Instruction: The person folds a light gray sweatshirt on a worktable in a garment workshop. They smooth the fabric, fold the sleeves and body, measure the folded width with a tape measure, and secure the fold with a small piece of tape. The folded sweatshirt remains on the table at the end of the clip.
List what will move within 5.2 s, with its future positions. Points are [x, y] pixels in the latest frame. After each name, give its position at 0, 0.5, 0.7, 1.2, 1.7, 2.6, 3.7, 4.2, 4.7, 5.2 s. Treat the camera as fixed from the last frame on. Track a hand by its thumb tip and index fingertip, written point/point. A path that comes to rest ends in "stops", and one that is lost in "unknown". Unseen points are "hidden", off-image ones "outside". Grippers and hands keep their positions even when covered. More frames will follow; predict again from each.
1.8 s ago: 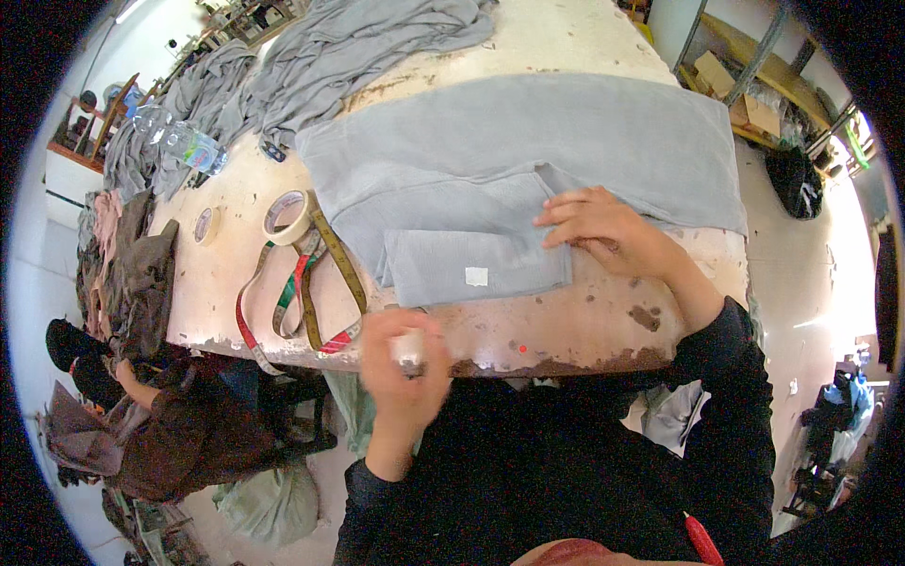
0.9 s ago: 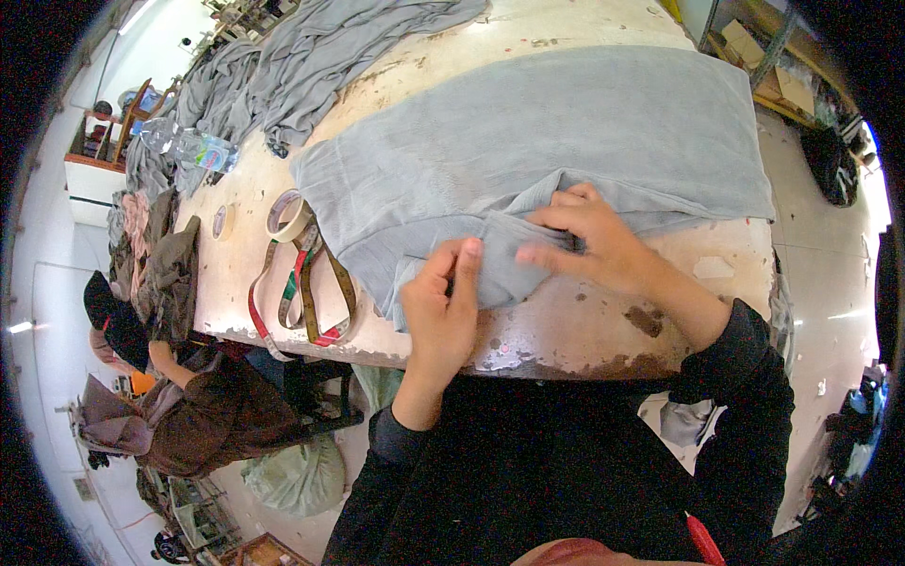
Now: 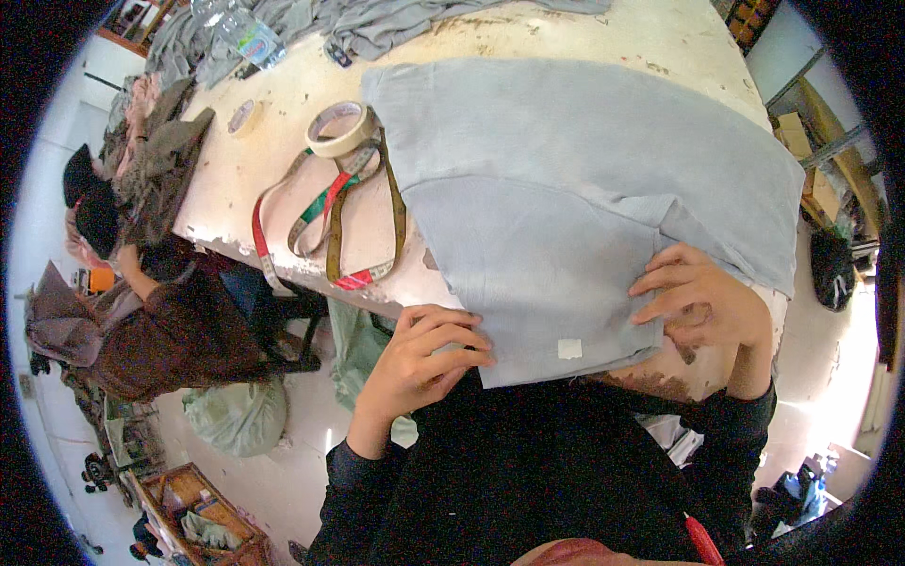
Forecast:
light gray sweatshirt: [559, 198] [560, 208] [562, 211] [568, 220] [556, 217] [563, 196] [588, 203] [638, 211] stops
large masking tape roll: [341, 129] [341, 129] [341, 129] [341, 129] [341, 129] [341, 129] [340, 133] [390, 129] [437, 195] [501, 195]
left hand: [461, 368]/[483, 362] [461, 344]/[477, 332] [461, 331]/[481, 313] [456, 339]/[481, 317] [430, 138]/[401, 102] [525, 311]/[508, 250] [325, 163]/[331, 141] [403, 164]/[397, 143] [497, 243]/[462, 219] [550, 241]/[500, 186]
right hand: [674, 332]/[646, 323] [688, 330]/[660, 325] [691, 326]/[662, 317] [666, 313]/[656, 299] [670, 49]/[662, 32] [569, 33]/[559, 15] [554, 159]/[540, 132] [655, 50]/[657, 40] [499, 224]/[494, 181] [585, 191]/[594, 190]

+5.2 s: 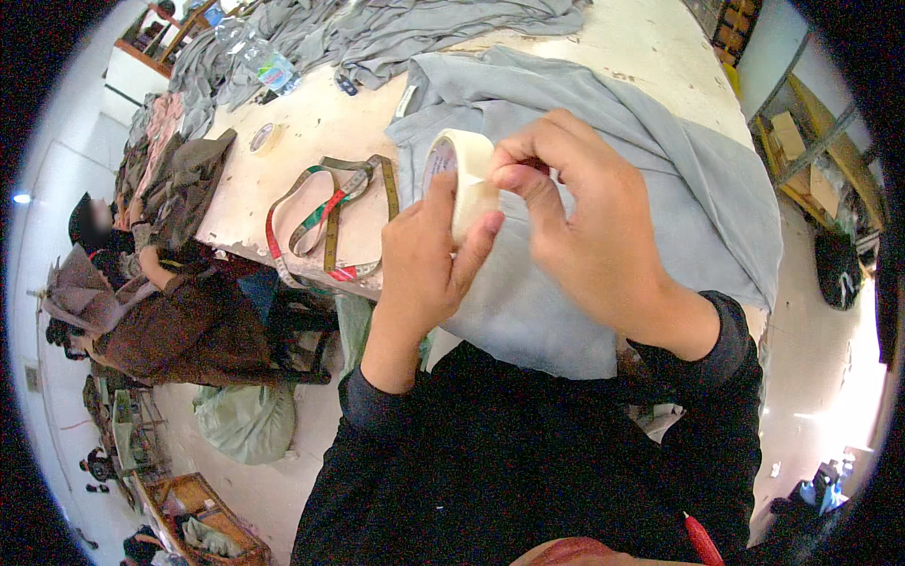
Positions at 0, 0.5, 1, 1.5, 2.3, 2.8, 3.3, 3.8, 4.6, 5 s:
light gray sweatshirt: [636, 184] [636, 184] [636, 184] [636, 184] [636, 184] [636, 184] [636, 184] [636, 184] [520, 149] [498, 153]
large masking tape roll: [458, 184] [448, 197] [450, 212] [430, 211] [421, 223] [418, 251] [422, 253] [341, 178] [349, 147] [349, 147]
small piece of masking tape: hidden hidden hidden [444, 204] [476, 227] [474, 237] [476, 235] [470, 209] [489, 190] [496, 191]
left hand: [499, 216]/[459, 178] [471, 212]/[474, 193] [441, 207]/[445, 211] [420, 221]/[423, 227] [435, 241]/[431, 230] [425, 244]/[429, 242] [422, 244]/[433, 254] [319, 169]/[320, 188] [497, 273]/[488, 234] [499, 275]/[491, 237]
right hand: [505, 164]/[511, 162] [476, 228]/[497, 200] [480, 189]/[476, 171] [456, 212]/[452, 177] [459, 225]/[452, 200] [442, 250]/[436, 240] [442, 249]/[438, 241] [450, 203]/[437, 196] [459, 192]/[420, 141] [467, 181]/[420, 125]

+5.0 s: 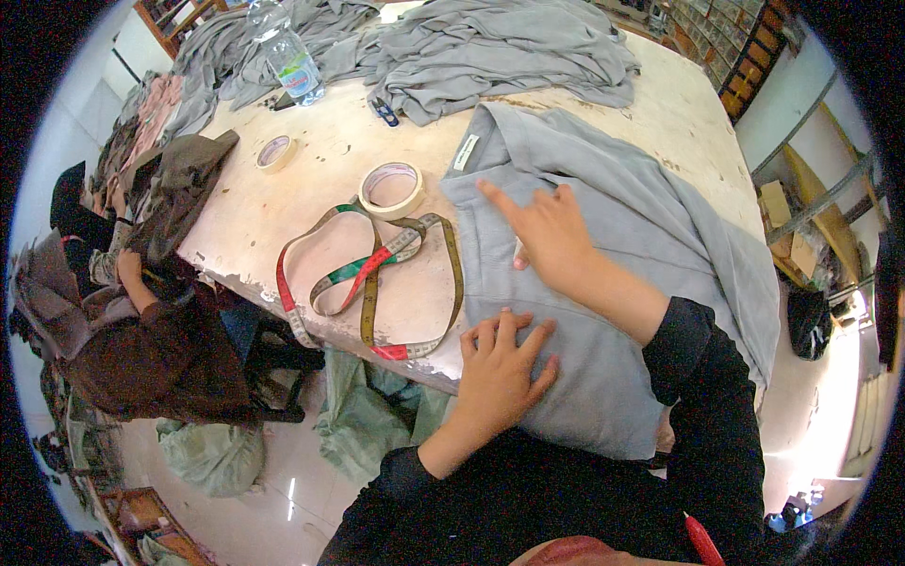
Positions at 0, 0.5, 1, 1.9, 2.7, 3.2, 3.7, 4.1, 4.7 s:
light gray sweatshirt: [605, 258] [594, 256] [588, 236] [600, 274] [642, 308] [658, 313] [663, 260] [685, 262] [654, 266]
red pen: [703, 541] [703, 541] [703, 541] [703, 541] outside [683, 493] [635, 277] [689, 281] [667, 389]
small piece of masking tape: [519, 253] [561, 214] [600, 177] stops
left hand: [551, 360]/[547, 321] [554, 359]/[550, 321] [555, 358]/[553, 321] [550, 359]/[551, 323] [558, 368]/[565, 335] [561, 351]/[571, 300] [595, 227]/[597, 187] [689, 306]/[658, 305] [495, 345]/[524, 335]
right hand: [518, 253]/[483, 185] [456, 225]/[456, 188] [465, 178]/[466, 129] [522, 178]/[507, 155] outside [682, 442]/[678, 434] [667, 266]/[671, 251] [701, 287]/[712, 278] [667, 373]/[667, 369]

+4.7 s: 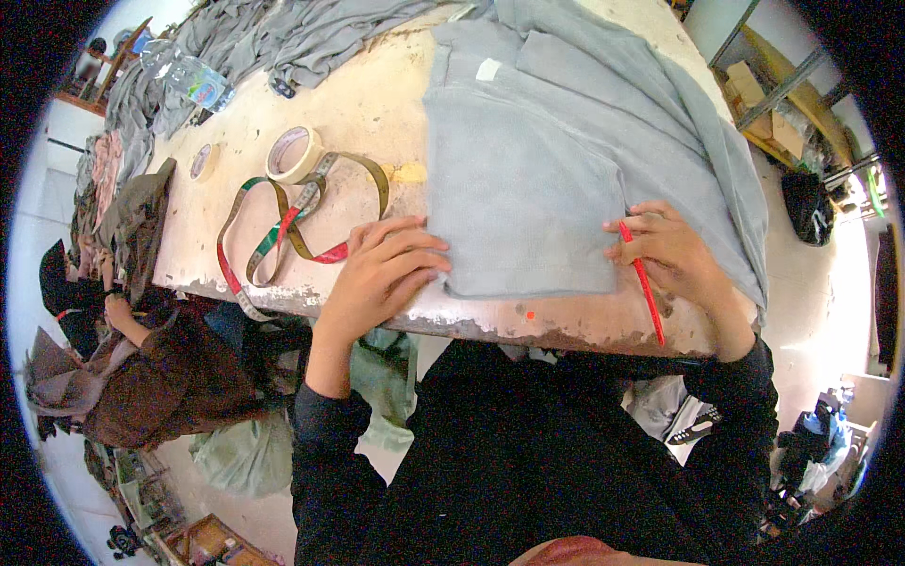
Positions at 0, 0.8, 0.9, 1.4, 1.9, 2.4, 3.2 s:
light gray sweatshirt: [573, 141] [578, 101] [579, 103] [580, 108] [570, 102] [549, 119] [579, 105]
red pen: [643, 283] [656, 205] [641, 207] [675, 215] [685, 225] [674, 189] [698, 212]
left hand: [415, 269]/[440, 250] [420, 119]/[431, 120] [441, 118]/[445, 114] [439, 120]/[431, 119] [427, 128]/[417, 111] [475, 225]/[483, 217] [439, 145]/[444, 151]
right hand: [628, 262]/[623, 257] [603, 162]/[635, 142] [596, 165]/[626, 145] [629, 152]/[659, 141] [637, 159]/[666, 149] [621, 146]/[605, 135] [654, 151]/[651, 167]

